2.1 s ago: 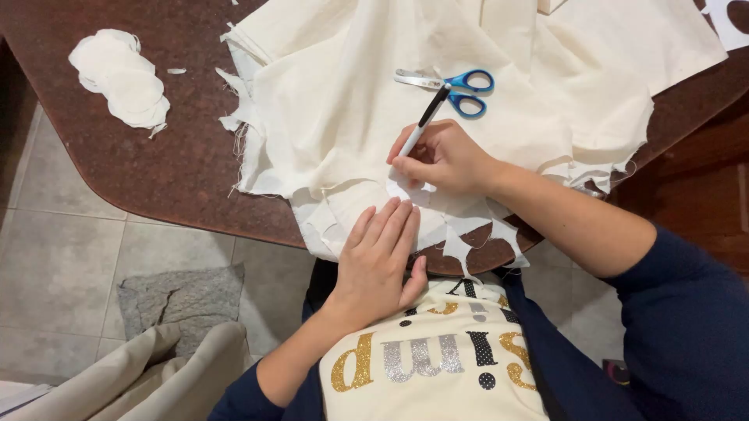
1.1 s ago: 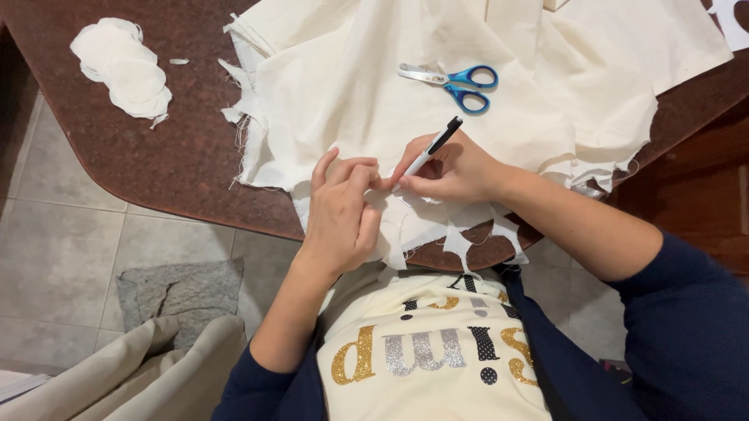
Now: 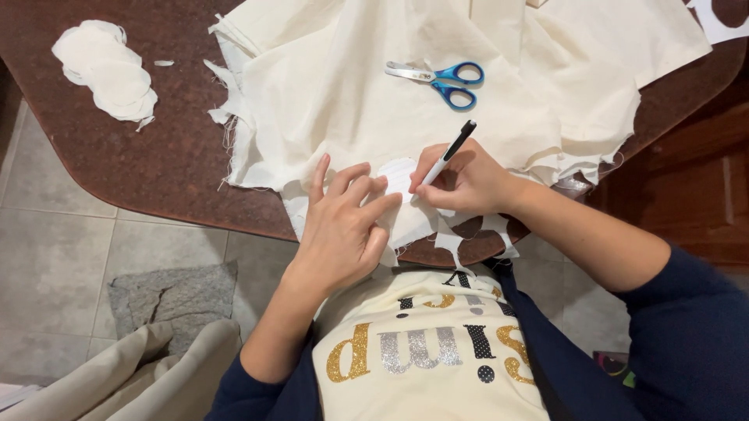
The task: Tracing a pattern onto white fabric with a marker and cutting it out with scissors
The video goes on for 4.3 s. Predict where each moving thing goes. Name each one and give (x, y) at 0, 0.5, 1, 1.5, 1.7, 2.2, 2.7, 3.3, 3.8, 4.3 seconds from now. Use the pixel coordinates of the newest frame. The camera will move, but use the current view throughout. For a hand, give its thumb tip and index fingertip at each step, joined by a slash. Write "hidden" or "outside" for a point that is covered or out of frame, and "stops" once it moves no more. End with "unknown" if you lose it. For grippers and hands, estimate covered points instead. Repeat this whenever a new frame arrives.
black and white pen: (444, 159) (472, 111) (245, 179) (186, 143) stops
blue-handled scissors: (439, 80) (439, 80) (439, 80) (439, 80) (438, 79) (465, 66) (624, 142) (491, 203) (478, 201) (480, 202)
white paper petal template: (397, 179) (408, 172) (153, 147) stops
large cream fabric: (424, 103) (424, 103) (424, 103) (424, 103) (424, 103) (470, 83) (511, 45) (497, 48) (493, 55) (494, 58)
left hand: (375, 224)/(400, 202) (399, 197)/(393, 189) (137, 168)/(141, 158) (214, 215)/(237, 196) (353, 224)/(368, 189) (369, 158)/(389, 139) (466, 148)/(454, 74) (470, 144)/(447, 64) (473, 151)/(448, 69) (467, 151)/(441, 72)
right hand: (415, 188)/(413, 190) (437, 133)/(428, 128) (231, 172)/(275, 169) (344, 94)/(342, 89) (477, 91)/(485, 74) (474, 89)/(485, 70) (566, 161)/(545, 152) (482, 227)/(459, 247) (463, 223)/(453, 241) (464, 227)/(457, 250)

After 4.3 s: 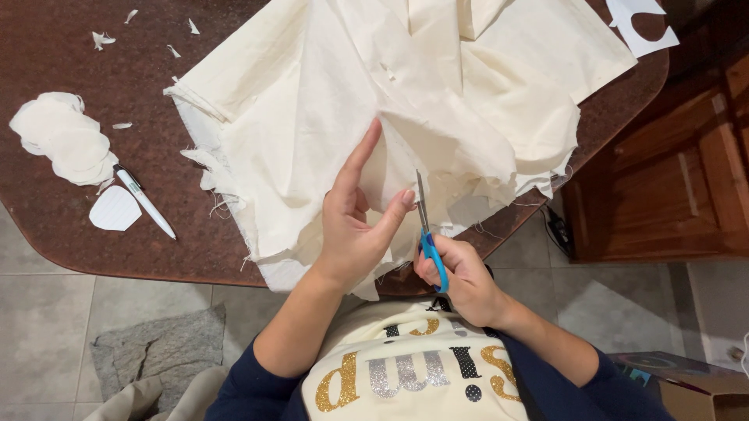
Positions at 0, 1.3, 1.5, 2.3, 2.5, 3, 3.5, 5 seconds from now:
blue-handled scissors: (427, 234) (433, 231) (435, 231) (436, 230) (439, 227) (436, 226) (432, 217) (422, 218)
large cream fabric: (392, 117) (407, 113) (410, 114) (412, 114) (409, 115) (400, 118) (355, 133) (317, 151)
left hand: (408, 189)/(369, 120) (420, 202)/(380, 128) (423, 204)/(383, 129) (420, 208)/(384, 132) (420, 210)/(389, 134) (418, 210)/(390, 136) (415, 217)/(392, 139) (403, 200)/(381, 145)
right hand: (420, 257)/(420, 280) (425, 255)/(421, 277) (427, 252)/(424, 275) (425, 255)/(428, 277) (431, 249)/(427, 272) (430, 250)/(430, 271) (441, 241)/(431, 254) (437, 238)/(431, 252)

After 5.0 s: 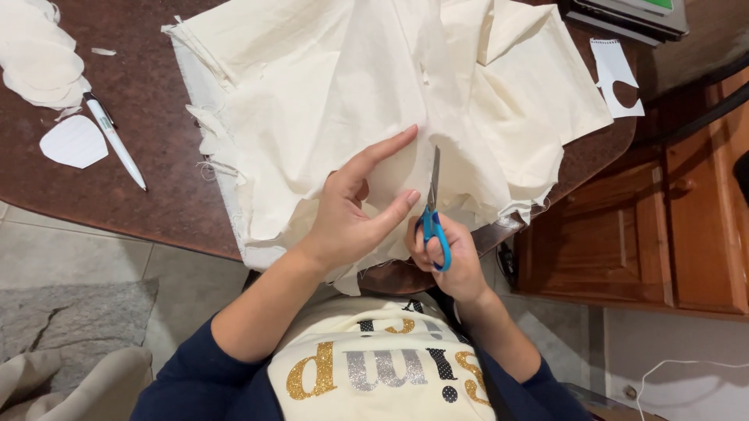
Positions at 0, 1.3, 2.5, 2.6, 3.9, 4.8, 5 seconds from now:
blue-handled scissors: (431, 212) (431, 191) (435, 160) (435, 160) (450, 156) (461, 164) (455, 160)
large cream fabric: (386, 111) (399, 87) (445, 54) (444, 54) (432, 53) (424, 56) (422, 56)
left hand: (415, 191)/(410, 132) (412, 160)/(424, 97) (426, 125)/(440, 44) (426, 127)/(438, 46) (420, 141)/(447, 65) (417, 152)/(447, 86) (419, 153)/(446, 85)
right hand: (432, 237)/(419, 251) (427, 217)/(430, 234) (435, 187)/(423, 200) (435, 188)/(424, 201) (458, 183)/(455, 199) (473, 191)/(483, 201) (464, 187)/(474, 200)

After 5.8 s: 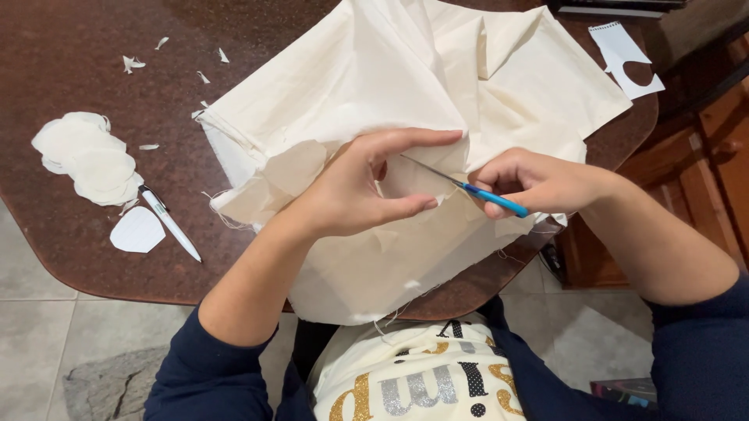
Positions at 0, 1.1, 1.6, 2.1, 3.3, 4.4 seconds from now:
large cream fabric: (418, 109) (409, 109) (409, 114) (409, 115) (406, 115) (402, 122)
small cream fabric petal: hidden (428, 199) (425, 207) (415, 218) (403, 216) (397, 229)
left hand: (438, 201)/(454, 137) (426, 186)/(439, 145) (426, 200)/(446, 154) (424, 217)/(447, 170) (420, 214)/(439, 174) (420, 229)/(444, 188)
right hand: (483, 215)/(501, 213) (480, 217)/(498, 215) (485, 216)/(512, 207) (494, 216)/(522, 201) (486, 221)/(507, 208) (484, 223)/(507, 204)

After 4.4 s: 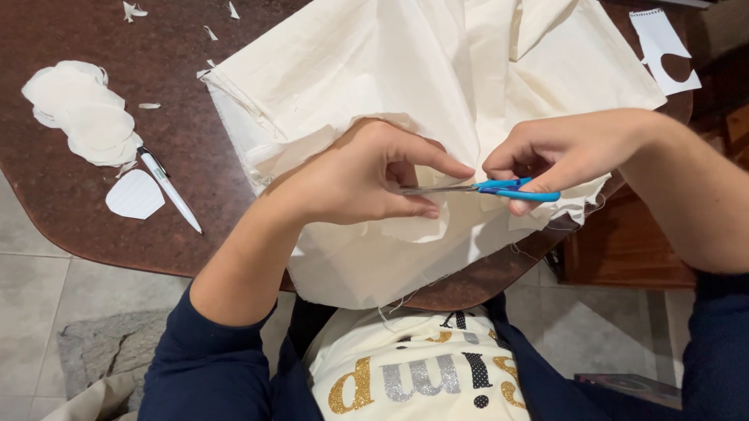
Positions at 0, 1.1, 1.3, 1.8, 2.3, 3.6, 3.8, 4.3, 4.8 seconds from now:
blue-handled scissors: (481, 187) (458, 151) (457, 168) (455, 181) (463, 186) (462, 200) (461, 202) stops
small cream fabric petal: (418, 216) (437, 125) (429, 141) (404, 161) (392, 170) (391, 195) (397, 203) (397, 218) (400, 223)
left hand: (442, 218)/(474, 176) (459, 175)/(431, 92) (437, 154)/(425, 103) (425, 170)/(383, 109) (416, 181)/(375, 118) (420, 210)/(405, 145) (424, 217)/(416, 150) (416, 208)/(424, 169) (421, 216)/(426, 165)
right hand: (508, 216)/(535, 197) (483, 182)/(453, 197) (473, 204)/(450, 213) (468, 218)/(456, 216) (465, 222)/(480, 216) (478, 238)/(502, 221) (486, 244)/(501, 216) (484, 242)/(505, 211) (489, 246)/(510, 218)

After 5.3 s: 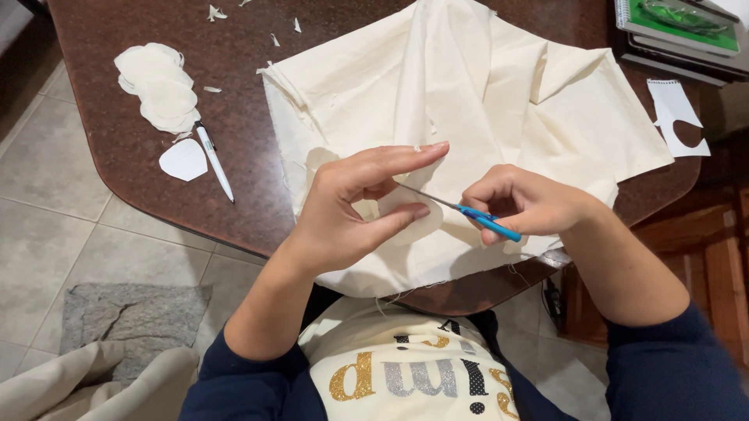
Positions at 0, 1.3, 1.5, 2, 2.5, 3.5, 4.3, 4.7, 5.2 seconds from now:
blue-handled scissors: (460, 208) (453, 213) (451, 215) (535, 189) (487, 139) (529, 241) (547, 146) (557, 104) (551, 127)
large cream fabric: (460, 129) (460, 129) (460, 129) (460, 129) (460, 129) (458, 140) (471, 139) (473, 138) (460, 147)
small cream fabric petal: (410, 201) (416, 219) (417, 222) (411, 214) (371, 224) (161, 93) stops
left hand: (429, 204)/(440, 152) (436, 214)/(442, 156) (442, 218)/(446, 159) (432, 212)/(429, 141) (388, 225)/(388, 165) (324, 186)/(339, 128) (369, 136)/(389, 109) (427, 149)/(445, 126) (379, 112)/(369, 83)
right hand: (476, 244)/(502, 228) (464, 246)/(490, 232) (463, 247)/(488, 229) (541, 232)/(495, 215) (487, 181)/(450, 174) (519, 270)/(502, 202) (519, 165)/(535, 166) (559, 118)/(513, 140) (527, 140)/(539, 123)

